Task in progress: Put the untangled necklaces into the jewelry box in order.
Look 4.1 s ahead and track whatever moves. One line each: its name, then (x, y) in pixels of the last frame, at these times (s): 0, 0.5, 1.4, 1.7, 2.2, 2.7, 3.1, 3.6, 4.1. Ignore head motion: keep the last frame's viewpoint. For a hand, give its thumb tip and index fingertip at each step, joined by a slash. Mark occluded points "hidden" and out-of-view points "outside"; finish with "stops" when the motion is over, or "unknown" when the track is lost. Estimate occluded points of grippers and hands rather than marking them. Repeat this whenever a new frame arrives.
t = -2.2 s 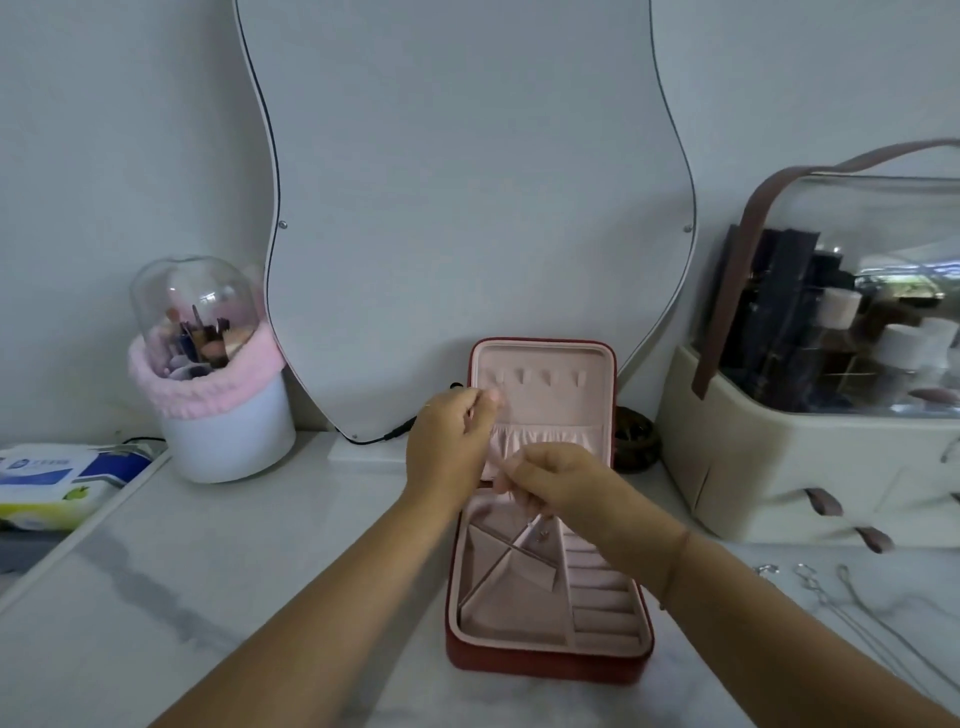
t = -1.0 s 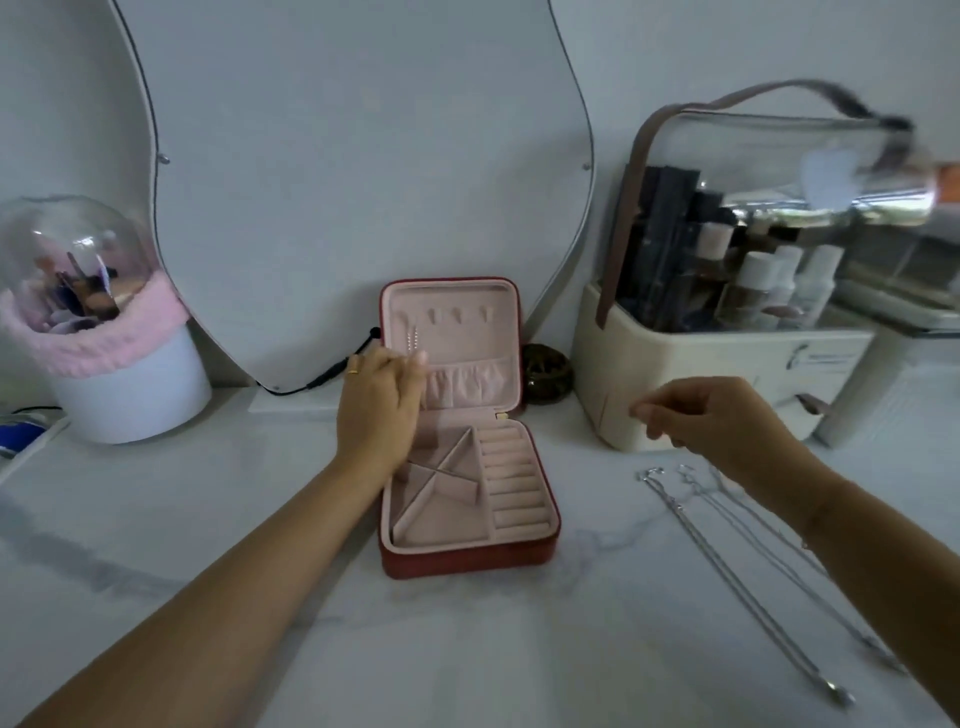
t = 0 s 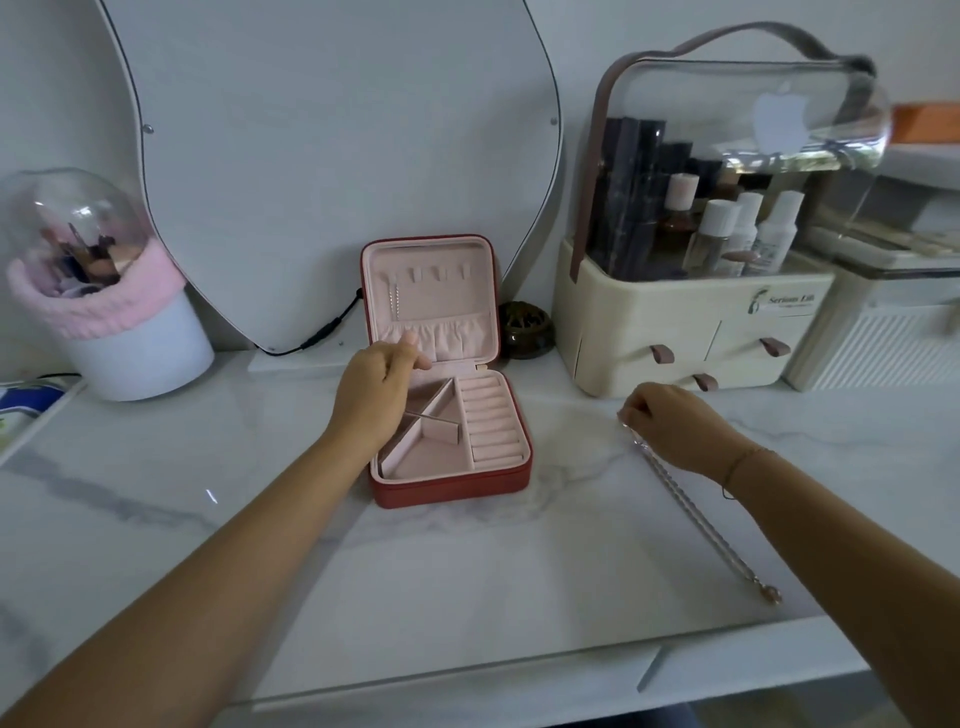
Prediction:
thin silver necklace with small pendant: (645, 431) (589, 383) (426, 332) (430, 327) (431, 335) (436, 332) (426, 290) (424, 303) (420, 297)
left hand: (409, 328)/(434, 365) (593, 303)/(594, 300) (397, 243)/(410, 253) (390, 249)/(394, 265) (408, 287)/(405, 310) (405, 309)/(410, 324) (410, 309)/(412, 334) (405, 310)/(409, 334) (427, 324)/(444, 345)
right hand: (626, 404)/(637, 423) (586, 282)/(584, 296) (435, 252)/(437, 266) (433, 250)/(439, 259) (437, 291)/(440, 297) (442, 377)/(452, 399) (446, 250)/(430, 262) (454, 283)/(441, 287) (667, 420)/(672, 425)

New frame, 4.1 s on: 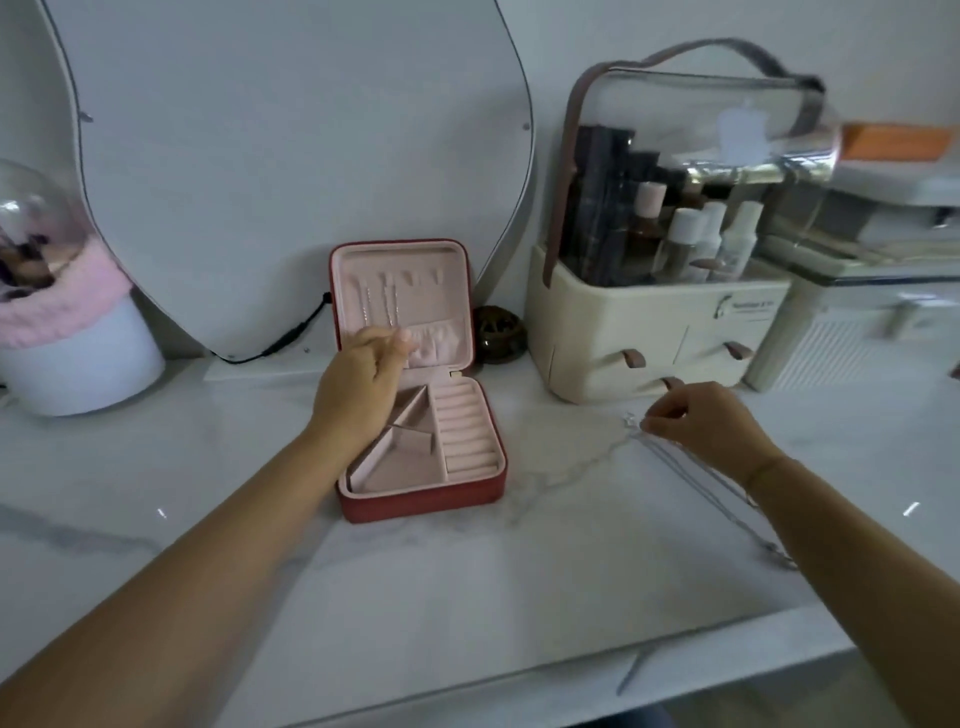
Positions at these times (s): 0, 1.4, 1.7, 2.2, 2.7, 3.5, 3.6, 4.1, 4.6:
silver necklace with teardrop pendant: (711, 495) (501, 362) (468, 326) (425, 342) (430, 349) (443, 331) (443, 311) (418, 309) (418, 299)
left hand: (400, 330)/(418, 352) (547, 216)/(549, 261) (452, 222)/(467, 247) (394, 255)/(397, 267) (407, 288)/(405, 307) (402, 310)/(390, 337) (401, 311)/(392, 338) (390, 302)/(399, 343) (403, 296)/(431, 330)
right hand: (640, 423)/(645, 429) (549, 209)/(529, 223) (492, 222)/(485, 248) (440, 258)/(445, 267) (440, 284)/(448, 298) (438, 271)/(428, 293) (441, 247)/(428, 264) (433, 280)/(420, 290) (650, 409)/(654, 412)

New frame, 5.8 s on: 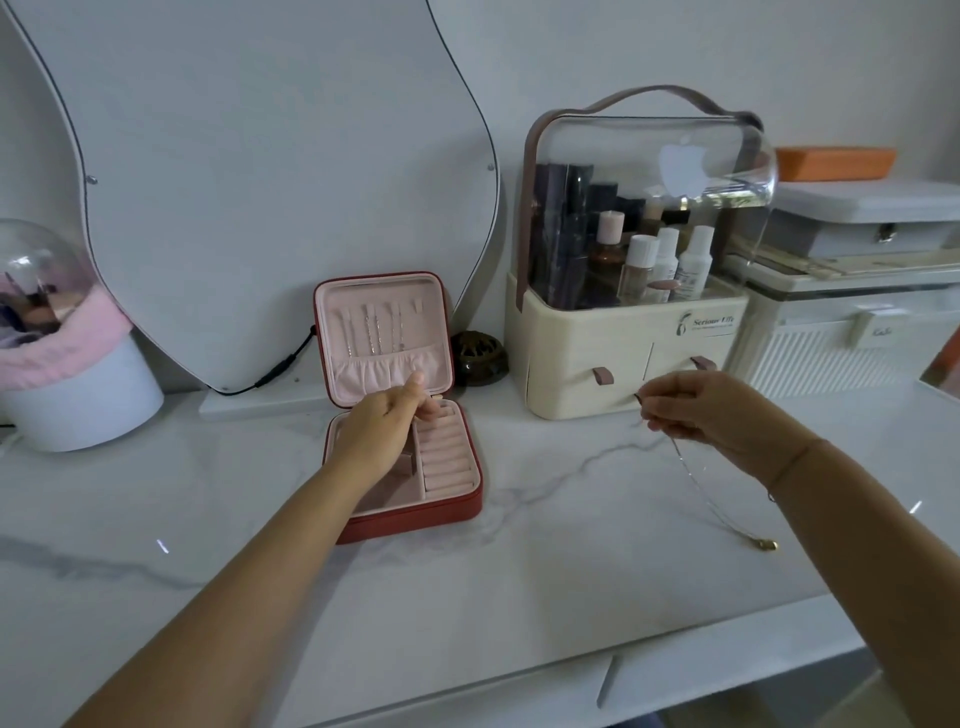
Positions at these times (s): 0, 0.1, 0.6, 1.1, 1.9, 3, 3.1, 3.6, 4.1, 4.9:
gold necklace with gold pendant: (698, 483) (689, 473) (525, 337) (433, 351) (384, 418) (339, 448) (339, 448) (364, 373) (381, 345) (445, 361)
left hand: (418, 369)/(445, 410) (432, 370)/(451, 404) (537, 313)/(545, 328) (404, 301)/(430, 324) (398, 407)/(392, 413) (339, 405)/(361, 416) (340, 406)/(362, 416) (379, 339)/(380, 339) (403, 264)/(402, 263) (407, 280)/(405, 290)
right hand: (643, 406)/(638, 402) (641, 396)/(637, 386) (528, 287)/(531, 273) (459, 297)/(457, 287) (408, 419)/(401, 413) (367, 451)/(360, 449) (367, 445)/(361, 447) (378, 306)/(372, 316) (388, 223)/(383, 227) (427, 276)/(429, 289)

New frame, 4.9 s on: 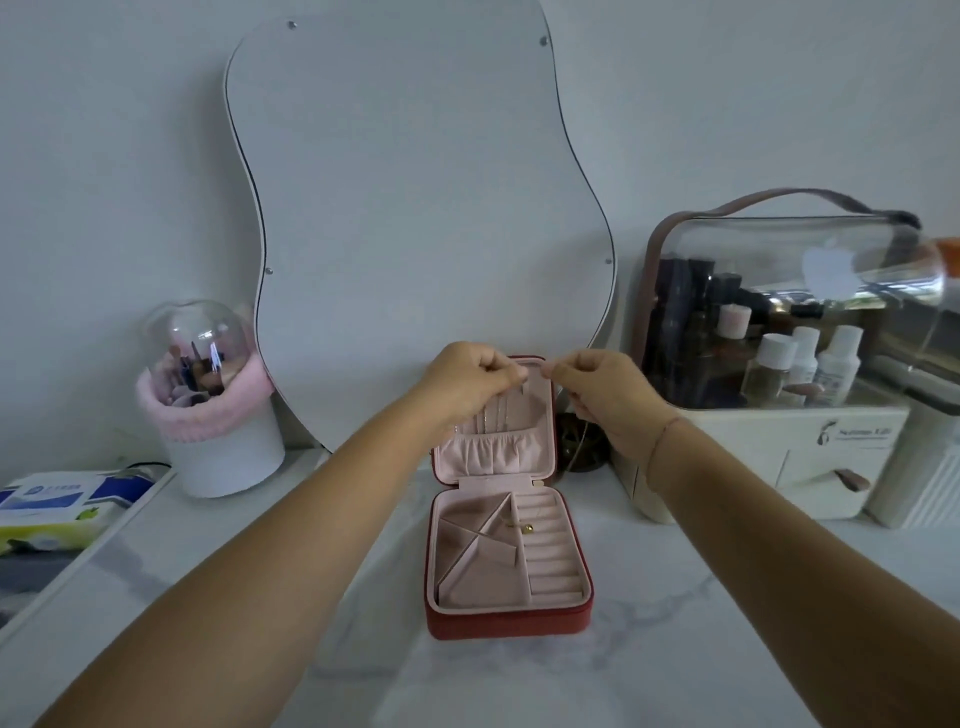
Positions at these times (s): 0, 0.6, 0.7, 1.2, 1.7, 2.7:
gold necklace with gold pendant: (566, 458) (525, 450) (524, 457) (529, 476) (524, 395) (526, 409)
left hand: (525, 368)/(524, 379) (507, 384)/(504, 393) (514, 404)/(505, 415) (501, 422)/(497, 447) (510, 417)/(506, 440) (521, 463)/(520, 464)
right hand: (545, 365)/(545, 377) (541, 387)/(548, 398) (539, 402)/(548, 414) (529, 448)/(525, 475) (549, 348)/(534, 363) (535, 524)/(525, 517)

